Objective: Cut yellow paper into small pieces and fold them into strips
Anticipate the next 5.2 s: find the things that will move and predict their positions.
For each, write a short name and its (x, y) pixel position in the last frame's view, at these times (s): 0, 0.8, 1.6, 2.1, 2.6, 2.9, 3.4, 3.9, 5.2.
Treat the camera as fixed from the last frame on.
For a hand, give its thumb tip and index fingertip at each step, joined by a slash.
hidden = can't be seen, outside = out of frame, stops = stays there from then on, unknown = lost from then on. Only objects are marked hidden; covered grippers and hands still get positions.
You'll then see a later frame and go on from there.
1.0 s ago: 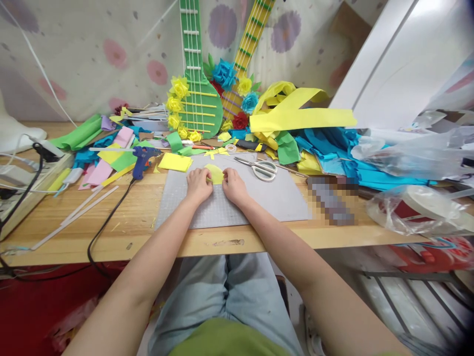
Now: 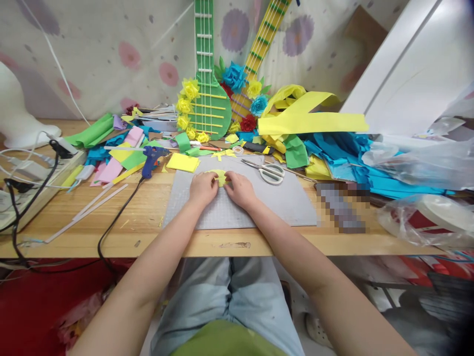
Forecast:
left hand: (216, 182)/(218, 179) (205, 185)/(215, 174) (206, 184)/(212, 173) (207, 184)/(213, 175) (210, 184)/(212, 173) (211, 181)/(210, 173) (212, 182)/(212, 176) (215, 181)/(216, 181) (208, 185)/(216, 180)
right hand: (227, 185)/(223, 177) (215, 186)/(216, 176) (225, 186)/(216, 179) (223, 183)/(222, 178) (221, 181)/(223, 174) (222, 180)/(223, 172) (221, 179)/(223, 174) (222, 180)/(222, 175) (231, 180)/(228, 169)

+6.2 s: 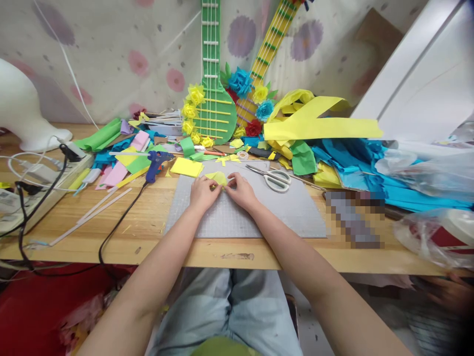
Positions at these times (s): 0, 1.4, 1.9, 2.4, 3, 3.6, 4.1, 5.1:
left hand: (221, 186)/(218, 187) (218, 187)/(217, 187) (205, 188)/(214, 181) (208, 188)/(211, 182) (215, 189)/(214, 187) (213, 184)/(209, 187) (213, 184)/(208, 186) (207, 187)/(214, 183)

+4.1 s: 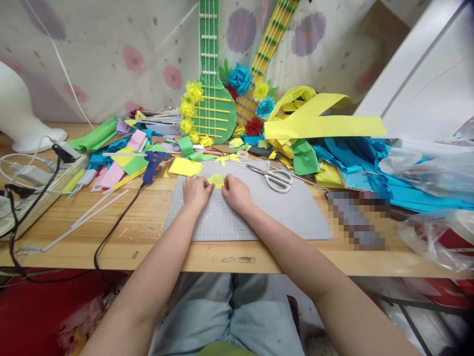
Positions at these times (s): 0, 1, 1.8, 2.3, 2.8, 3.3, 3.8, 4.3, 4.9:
yellow paper piece: (216, 181) (218, 182) (221, 185) (220, 185) (220, 187) (220, 188) (220, 188) (217, 190) (226, 174)
left hand: (213, 184)/(208, 186) (206, 187)/(214, 184) (209, 183)/(208, 178) (220, 173)/(219, 173) (220, 185)/(220, 180) (218, 185)/(223, 177) (218, 185)/(222, 184) (219, 186)/(222, 184) (223, 171)/(218, 169)
right hand: (225, 187)/(224, 184) (228, 188)/(224, 182) (235, 187)/(232, 179) (234, 188)/(229, 182) (237, 186)/(234, 174) (241, 183)/(241, 172) (240, 183)/(241, 173) (229, 190)/(227, 180) (237, 177)/(247, 165)

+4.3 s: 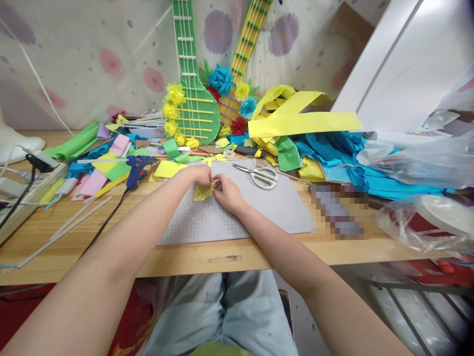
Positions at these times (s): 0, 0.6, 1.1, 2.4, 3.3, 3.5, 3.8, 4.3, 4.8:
yellow paper piece: (204, 192) (212, 175) (210, 177) (211, 185) stops
left hand: (206, 188)/(209, 186) (208, 172)/(203, 171) (206, 178)/(200, 174) (204, 186)/(202, 178) (206, 187)/(209, 188) (207, 189)/(209, 189) (201, 189)/(209, 189) (203, 180)/(204, 179) (206, 182)/(205, 183)
right hand: (216, 191)/(213, 181) (222, 178)/(231, 165) (224, 184)/(218, 168) (218, 188)/(219, 178) (217, 188)/(217, 184) (219, 188)/(219, 183) (223, 187)/(220, 182) (223, 188)/(218, 185) (215, 186)/(215, 180)

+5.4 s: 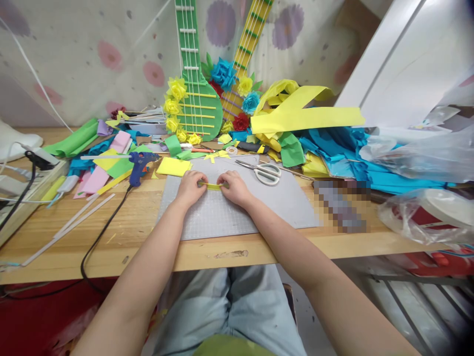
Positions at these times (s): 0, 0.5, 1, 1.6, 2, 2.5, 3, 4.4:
yellow paper piece: (213, 186) (212, 188) (213, 183) (211, 180) (215, 180) (218, 179) (217, 179) (222, 177)
left hand: (204, 185)/(207, 184) (209, 187)/(210, 181) (208, 186)/(209, 183) (216, 184)/(212, 180) (213, 181)/(210, 181) (215, 181)/(212, 180) (216, 184)/(214, 181) (224, 182)/(218, 183)
right hand: (225, 186)/(218, 185) (217, 189)/(219, 187) (219, 189)/(217, 180) (219, 181)/(221, 175) (220, 180)/(222, 174) (216, 181)/(221, 172) (220, 175)/(226, 172) (218, 175)/(227, 167)

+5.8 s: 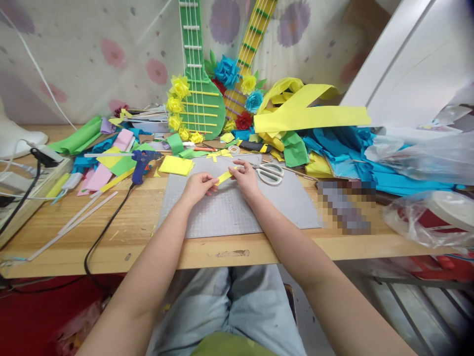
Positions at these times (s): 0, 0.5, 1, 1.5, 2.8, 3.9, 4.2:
yellow paper piece: (224, 177) (224, 177) (222, 177) (221, 174) (218, 165) stops
left hand: (221, 179)/(217, 183) (218, 180)/(214, 182) (218, 174)/(215, 174) (222, 180)/(214, 174) (197, 166)/(198, 157) (206, 179)/(207, 180) (217, 185)/(217, 186)
right hand: (229, 167)/(234, 164) (232, 166)/(233, 165) (232, 165)/(231, 165) (223, 174)/(229, 167) (235, 171)/(237, 167) (225, 183)/(223, 171) (223, 186)/(218, 175)

